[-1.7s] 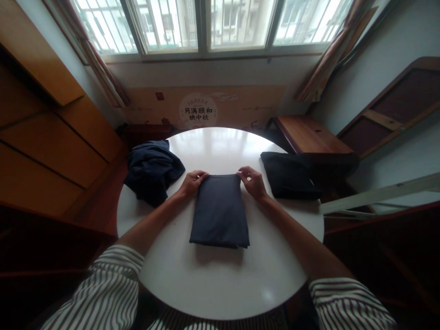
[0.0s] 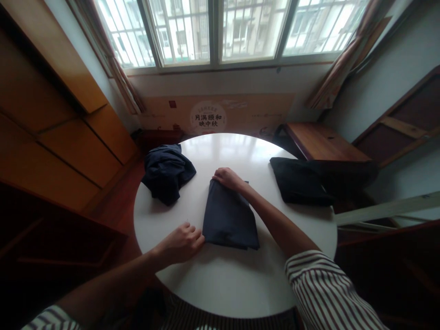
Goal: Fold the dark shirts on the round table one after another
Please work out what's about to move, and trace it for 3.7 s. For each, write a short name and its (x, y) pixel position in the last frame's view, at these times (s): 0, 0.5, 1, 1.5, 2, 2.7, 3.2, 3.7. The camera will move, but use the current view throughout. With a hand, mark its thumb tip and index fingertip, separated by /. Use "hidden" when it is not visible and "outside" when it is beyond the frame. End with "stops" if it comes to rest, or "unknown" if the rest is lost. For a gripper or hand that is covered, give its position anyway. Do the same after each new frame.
folded gray-blue shirt: (229, 216) (231, 210) (233, 209) (233, 208) (232, 212) (230, 210) (232, 207) (231, 212)
left hand: (205, 245)/(198, 245) (244, 246)/(241, 246) (249, 252)/(239, 243) (234, 247)/(242, 226) (231, 246)/(230, 239) (252, 255)/(258, 238) (238, 239)/(249, 235) (225, 181)/(217, 174)
right hand: (214, 177)/(215, 179) (240, 182)/(244, 184) (237, 178)/(238, 179) (213, 182)/(217, 182) (214, 177)/(217, 179) (222, 189)/(218, 186) (237, 177)/(240, 169) (253, 185)/(249, 187)

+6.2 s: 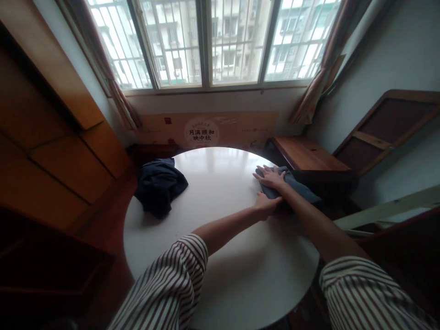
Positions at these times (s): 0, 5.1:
navy button-up shirt: (160, 186) (237, 192)
left hand: (289, 197)/(268, 191) (246, 218)/(242, 211)

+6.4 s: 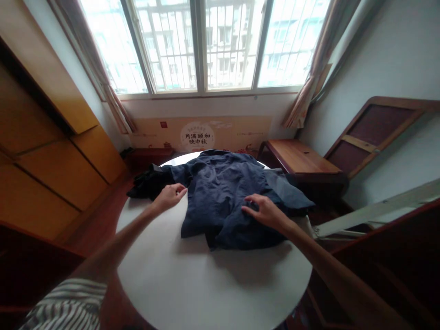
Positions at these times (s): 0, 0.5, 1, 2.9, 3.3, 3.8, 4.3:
navy button-up shirt: (227, 195) (229, 198) (238, 210) (229, 207) (232, 208) (227, 200) (223, 205)
left hand: (189, 190)/(187, 193) (206, 218)/(210, 219) (233, 297)/(243, 281) (146, 150)/(145, 158) (183, 185)/(179, 189) (201, 204)/(195, 208) (209, 203)/(212, 205)
right hand: (244, 207)/(243, 201) (237, 221)/(230, 222) (178, 214)/(192, 187) (292, 166)/(287, 159) (245, 209)/(241, 203) (259, 250)/(245, 242) (253, 223)/(250, 235)

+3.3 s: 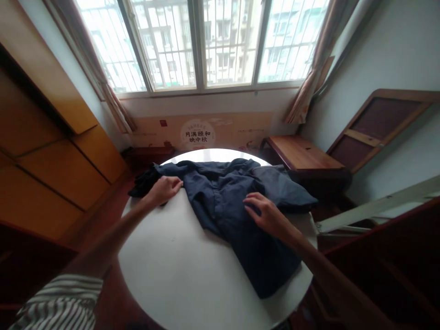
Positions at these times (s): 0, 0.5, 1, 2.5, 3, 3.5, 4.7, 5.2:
navy button-up shirt: (234, 206) (229, 198) (225, 203) (222, 227) (215, 231) hidden (215, 228) (214, 229)
left hand: (184, 183)/(181, 188) (203, 202)/(197, 207) (210, 202)/(214, 203) (207, 166)/(210, 156) (176, 170)/(165, 166) unknown
right hand: (247, 206)/(243, 201) (263, 248)/(248, 240) (256, 221)/(253, 233) (204, 220)/(201, 204) unknown

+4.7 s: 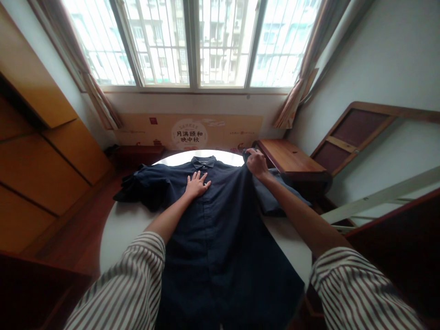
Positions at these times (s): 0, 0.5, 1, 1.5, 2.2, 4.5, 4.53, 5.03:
right hand: (243, 163)/(246, 158) (249, 195)/(252, 197) (266, 232)/(270, 235) (255, 218)/(259, 223) (201, 180)/(202, 174) (305, 258)/(288, 252) (302, 244)/(287, 238) (254, 175)/(260, 173)

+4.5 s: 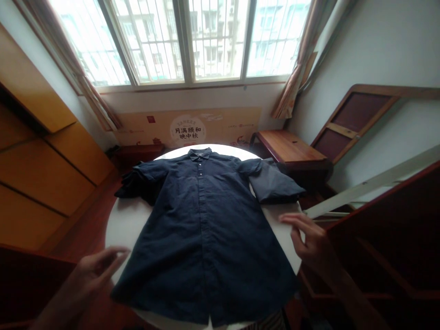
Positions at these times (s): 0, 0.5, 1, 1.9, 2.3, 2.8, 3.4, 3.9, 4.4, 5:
navy button-up shirt: (206, 227) (206, 227) (207, 228) (207, 226) (205, 224) (208, 220) (209, 218) (204, 221) stops
left hand: (126, 259)/(131, 254) (198, 209)/(197, 196) unknown
right hand: (293, 226)/(279, 221) (250, 166)/(256, 163) (230, 177)/(225, 171) (223, 168)/(226, 167) (231, 158)/(235, 159) (236, 153)/(236, 152) (205, 183)/(208, 173) (199, 301)/(182, 259) (200, 307)/(180, 270) (202, 311)/(181, 268)

